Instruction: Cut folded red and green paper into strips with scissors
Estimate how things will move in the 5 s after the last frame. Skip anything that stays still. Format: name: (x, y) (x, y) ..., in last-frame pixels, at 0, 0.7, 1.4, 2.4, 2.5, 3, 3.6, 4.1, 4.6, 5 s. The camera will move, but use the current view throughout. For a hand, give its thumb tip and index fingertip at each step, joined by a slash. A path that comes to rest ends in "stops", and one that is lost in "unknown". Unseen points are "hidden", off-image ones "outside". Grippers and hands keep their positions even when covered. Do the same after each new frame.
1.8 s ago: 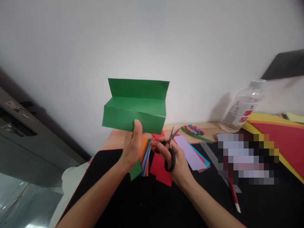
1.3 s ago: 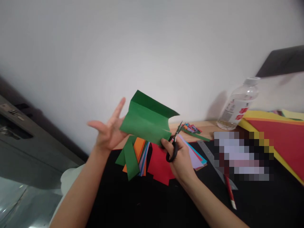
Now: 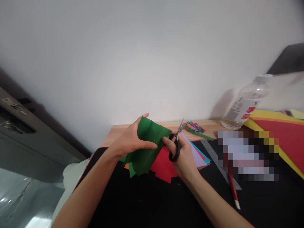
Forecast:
creased green paper sheet: (147, 143) (154, 136) (134, 136) (131, 136) stops
black-handled scissors: (176, 141) (176, 142) (158, 155) (149, 169) (149, 170) (149, 168) (147, 170) (147, 169) stops
left hand: (155, 145)/(148, 114) (138, 143)/(145, 134) (140, 142)/(139, 133) (137, 139)/(134, 133) stops
right hand: (164, 138)/(164, 134) (163, 140)/(167, 136) (144, 156)/(146, 147) (137, 184)/(140, 175) (136, 183)/(139, 175) (135, 183)/(139, 173) (134, 186)/(140, 173) (132, 184)/(139, 173) (133, 179)/(141, 173) (134, 176)/(141, 174)

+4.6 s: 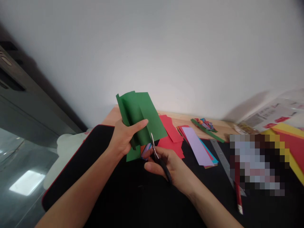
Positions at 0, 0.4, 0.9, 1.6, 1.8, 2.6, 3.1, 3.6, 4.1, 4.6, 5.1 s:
creased green paper sheet: (140, 117) (140, 118) (140, 118) (141, 119) (141, 118) (140, 117) (140, 118) (145, 121) (145, 121) (145, 120) (148, 122)
left hand: (148, 122)/(145, 114) (148, 121)/(145, 115) (148, 121)/(145, 114) (148, 122)/(146, 116) (147, 122)/(145, 116) (147, 122)/(145, 115) (147, 122)/(145, 115) (152, 125)/(150, 119) stops
right hand: (142, 168)/(147, 161) (142, 164)/(147, 162) (142, 168)/(147, 163) (141, 168)/(146, 162) (141, 167)/(145, 162) (142, 162)/(146, 164) (141, 163)/(146, 165) (142, 164)/(146, 159) (144, 160)/(147, 161) (144, 159)/(148, 162) (144, 162)/(147, 157)

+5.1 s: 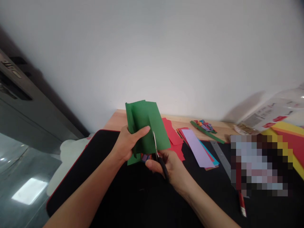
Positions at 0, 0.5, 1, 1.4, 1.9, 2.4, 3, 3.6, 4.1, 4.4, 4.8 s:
creased green paper sheet: (147, 125) (147, 126) (148, 126) (147, 126) (140, 120) (142, 124) (149, 127) stops
black-handled scissors: (159, 156) (159, 156) (159, 156) (159, 156) (168, 155) (159, 156) (162, 155) stops
left hand: (150, 127)/(148, 123) (151, 129)/(150, 123) (151, 129)/(150, 123) (151, 129)/(150, 124) (144, 122)/(141, 118) (145, 121)/(146, 122) (152, 128)/(152, 126) stops
right hand: (144, 164)/(147, 160) (142, 163)/(148, 162) (143, 160)/(149, 163) (145, 157)/(150, 166) (156, 159)/(151, 151) (149, 166)/(145, 144) (151, 163)/(151, 161) (152, 160)/(150, 160) (151, 158)/(150, 159) (151, 157)/(151, 158) (150, 156)/(152, 160)

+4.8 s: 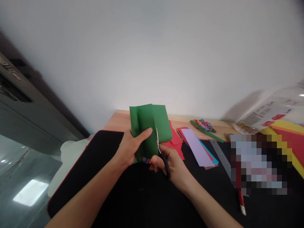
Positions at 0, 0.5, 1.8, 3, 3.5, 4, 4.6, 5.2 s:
creased green paper sheet: (149, 129) (149, 129) (151, 132) (151, 131) (153, 133) (154, 135) stops
black-handled scissors: (161, 154) (160, 153) (163, 152) (163, 151) (164, 150) (165, 150) stops
left hand: (153, 130)/(151, 128) (153, 129)/(152, 130) (155, 132)/(155, 133) (155, 132)/(154, 133) (156, 134)/(156, 133) (158, 136)/(158, 137) stops
right hand: (149, 156)/(152, 160) (149, 155)/(152, 159) (152, 156)/(153, 153) (150, 155)/(153, 156) (152, 154)/(154, 152) (154, 153)/(155, 149) (154, 153)/(158, 151) (154, 151)/(159, 152)

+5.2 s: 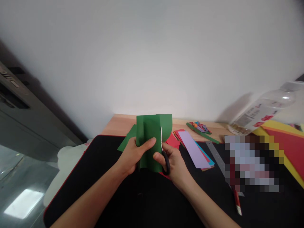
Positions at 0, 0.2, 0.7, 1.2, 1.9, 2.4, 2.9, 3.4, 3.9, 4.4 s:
creased green paper sheet: (151, 139) (150, 139) (150, 139) (146, 139) (146, 140) (149, 143) (155, 149) (146, 147) (147, 149) (147, 150)
black-handled scissors: (164, 153) (164, 153) (164, 151) (171, 146) (164, 152) (177, 143) (181, 140) (174, 144) (164, 152) (165, 154)
green paper strip: hidden hidden hidden (167, 125) (125, 121) stops
left hand: (156, 140)/(157, 140) (156, 140)/(158, 140) (157, 139)/(158, 140) (153, 136)/(155, 137) (152, 137)/(153, 137) (154, 138)/(155, 137) (155, 142)/(153, 140) (150, 137)/(148, 132) (150, 138)/(146, 135) (151, 139)/(147, 137)
right hand: (152, 155)/(157, 155) (152, 155)/(157, 155) (150, 156)/(158, 156) (157, 146)/(163, 150) (154, 147)/(157, 146) (165, 139)/(166, 141) (167, 138)/(168, 139) (164, 140)/(163, 143) (150, 156)/(152, 151) (150, 158)/(151, 150)

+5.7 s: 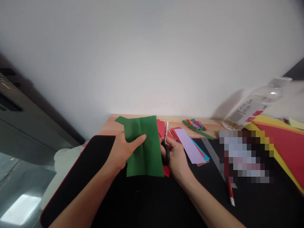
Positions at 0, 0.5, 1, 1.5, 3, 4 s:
creased green paper sheet: (144, 147) (140, 131) (141, 146) (151, 136) (128, 121) (150, 107)
black-handled scissors: (166, 144) (170, 141) (166, 144) (171, 140) (152, 157) (163, 153)
left hand: (146, 136)/(143, 133) (144, 134)/(143, 131) (146, 137)/(153, 135) unknown
right hand: (152, 143)/(157, 148) (155, 142)/(163, 138) (157, 139)/(156, 137) (160, 141)/(164, 135) (141, 165)/(143, 158) (148, 160)/(146, 147)

